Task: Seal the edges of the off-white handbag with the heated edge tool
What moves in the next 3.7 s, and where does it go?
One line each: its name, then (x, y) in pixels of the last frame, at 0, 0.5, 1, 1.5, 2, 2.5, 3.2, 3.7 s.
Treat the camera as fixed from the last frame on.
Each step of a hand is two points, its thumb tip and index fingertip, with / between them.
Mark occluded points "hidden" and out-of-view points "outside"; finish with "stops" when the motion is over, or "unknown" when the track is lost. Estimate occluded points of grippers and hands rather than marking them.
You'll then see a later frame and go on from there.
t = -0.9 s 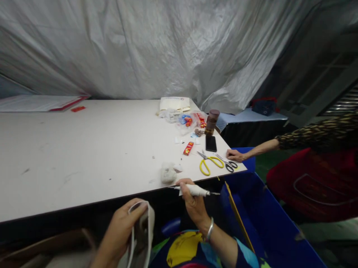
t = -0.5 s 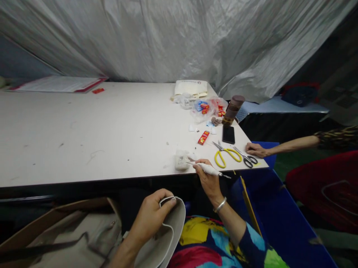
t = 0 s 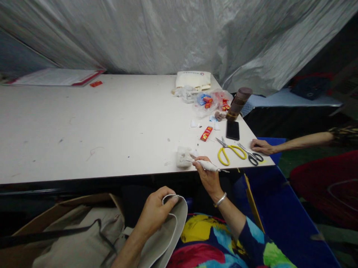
off-white handbag: (165, 234) (161, 237) (155, 251) (160, 247) (174, 216) (160, 228) (155, 238) (152, 250)
white heated edge tool: (207, 165) (203, 164) (201, 181) (202, 185) (201, 185) (206, 163) (202, 165) (193, 180)
left hand: (177, 196)/(176, 200) (175, 197)/(175, 200) (176, 200)/(176, 202) (177, 201)/(177, 205) (177, 198)/(173, 205) (165, 193)/(165, 195) (165, 194)/(165, 195) (167, 197)/(166, 198)
right hand: (195, 162)/(195, 162) (191, 162)/(192, 161) (186, 184)/(186, 187) (183, 188)/(186, 193) (187, 185)/(188, 190) (195, 160)/(195, 162) (191, 162)/(191, 163) (176, 186)/(178, 188)

